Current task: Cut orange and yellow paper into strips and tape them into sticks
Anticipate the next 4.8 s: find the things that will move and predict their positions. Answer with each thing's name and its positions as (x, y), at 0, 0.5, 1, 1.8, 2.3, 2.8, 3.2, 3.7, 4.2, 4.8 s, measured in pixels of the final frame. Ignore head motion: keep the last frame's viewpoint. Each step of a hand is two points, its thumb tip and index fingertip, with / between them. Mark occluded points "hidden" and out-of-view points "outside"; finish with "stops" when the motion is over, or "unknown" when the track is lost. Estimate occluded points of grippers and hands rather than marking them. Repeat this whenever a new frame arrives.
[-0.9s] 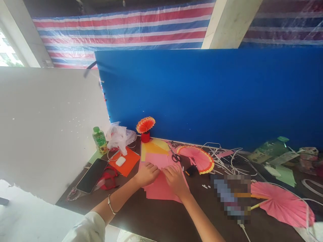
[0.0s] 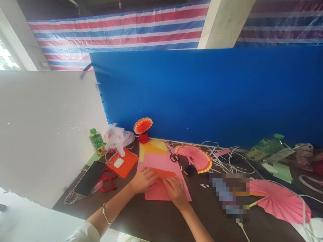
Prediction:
folded orange paper sheet: (161, 173) (163, 175) (158, 171) (164, 174) (164, 177) (159, 174) (163, 176) (160, 162) (158, 172) (158, 172)
left hand: (153, 180)/(155, 175) (159, 182)/(159, 181) (152, 170)/(154, 171) (158, 178)/(158, 180) (156, 177)/(155, 177) (146, 165)/(145, 167) (159, 180)/(160, 180) (153, 175)/(158, 173) (151, 179)/(155, 180) (149, 175)/(150, 177)
right hand: (169, 183)/(163, 179) (166, 185)/(164, 187) (183, 182)/(181, 183) (168, 180)/(164, 180) (175, 181)/(168, 180) (175, 180)/(168, 176) (170, 183)/(164, 180) (167, 178)/(163, 175) (161, 181)/(162, 183) (165, 180)/(165, 183)

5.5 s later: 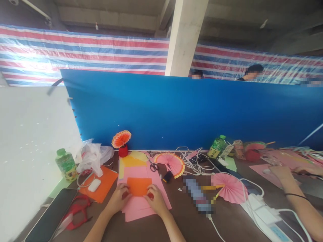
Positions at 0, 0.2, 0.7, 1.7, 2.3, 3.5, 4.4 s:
left hand: (131, 194)/(131, 195) (132, 196)/(133, 196) (131, 195)/(131, 195) (131, 194)/(131, 195) (131, 194)/(129, 196) (129, 190)/(130, 191) (127, 188)/(127, 189)
right hand: (146, 196)/(147, 198) (147, 196)/(147, 198) (146, 196)/(147, 197) (147, 194)/(147, 196) (146, 193)/(148, 196) (150, 194)/(150, 196) (152, 191)/(153, 194)

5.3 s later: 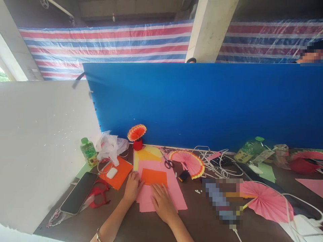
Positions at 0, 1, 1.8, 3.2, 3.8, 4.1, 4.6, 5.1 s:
folded orange paper sheet: (154, 178) (154, 179) (155, 178) (158, 187) (159, 189) (161, 190) (162, 186) (159, 189)
left hand: (142, 180)/(141, 179) (149, 192)/(152, 183) (149, 183)/(150, 185) (144, 183)/(147, 185) (155, 194)/(155, 194) (156, 195)/(155, 196) (147, 191)/(146, 192) (154, 187)/(155, 188)
right hand: (153, 197)/(149, 186) (154, 196)/(152, 185) (167, 196)/(164, 186) (177, 199)/(177, 205) (166, 195)/(160, 194) (166, 195)/(161, 198) (176, 192)/(168, 192) (165, 189)/(160, 189)

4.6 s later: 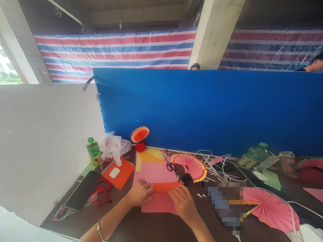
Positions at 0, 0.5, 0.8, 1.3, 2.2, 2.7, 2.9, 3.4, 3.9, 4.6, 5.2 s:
folded orange paper sheet: (164, 188) (161, 190) (160, 194) (160, 193) (155, 181) (156, 186) (155, 186) (152, 182) (153, 179) (153, 180) (154, 185)
left hand: (149, 192)/(148, 192) (156, 188)/(157, 189) (157, 192)/(157, 192) (150, 186)/(151, 187) (158, 194)/(163, 192) (152, 175)/(149, 169) (153, 174)/(155, 173) (146, 170)/(144, 166) (147, 171)/(147, 169) (147, 174)/(146, 168) (149, 177)/(150, 171)
right hand: (178, 193)/(170, 193) (167, 190)/(162, 190) (164, 194)/(162, 197) (173, 198)/(174, 204) (162, 182)/(161, 184) (164, 182)/(164, 179) (161, 180)/(162, 177) (160, 176)/(159, 175) (160, 176)/(160, 175) (161, 176)/(160, 176) (161, 178)/(162, 176)

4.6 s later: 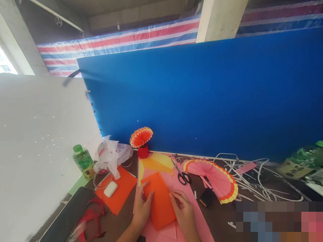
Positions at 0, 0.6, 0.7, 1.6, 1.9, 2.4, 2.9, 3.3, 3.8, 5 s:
folded orange paper sheet: (159, 200) (162, 210) (162, 213) (153, 197) (151, 193) (151, 191) (147, 184) (157, 191) (149, 182) (152, 184)
black-handled scissors: (181, 174) (181, 174) (181, 174) (181, 174) (181, 174) (179, 172) (179, 183) (180, 196) (181, 205) (178, 210)
left hand: (151, 191)/(149, 182) (153, 197)/(155, 187) (155, 200)/(158, 191) (144, 191)/(139, 177) (146, 194)/(150, 187) (144, 191)/(146, 191) (144, 187)/(143, 178) (153, 195)/(159, 190) (149, 187)/(146, 178) (151, 190)/(149, 179)
right hand: (170, 195)/(169, 194) (171, 199)/(171, 194) (171, 199)/(173, 197) (179, 194)/(180, 191) (185, 191)/(185, 190) (182, 175)/(185, 177) unknown

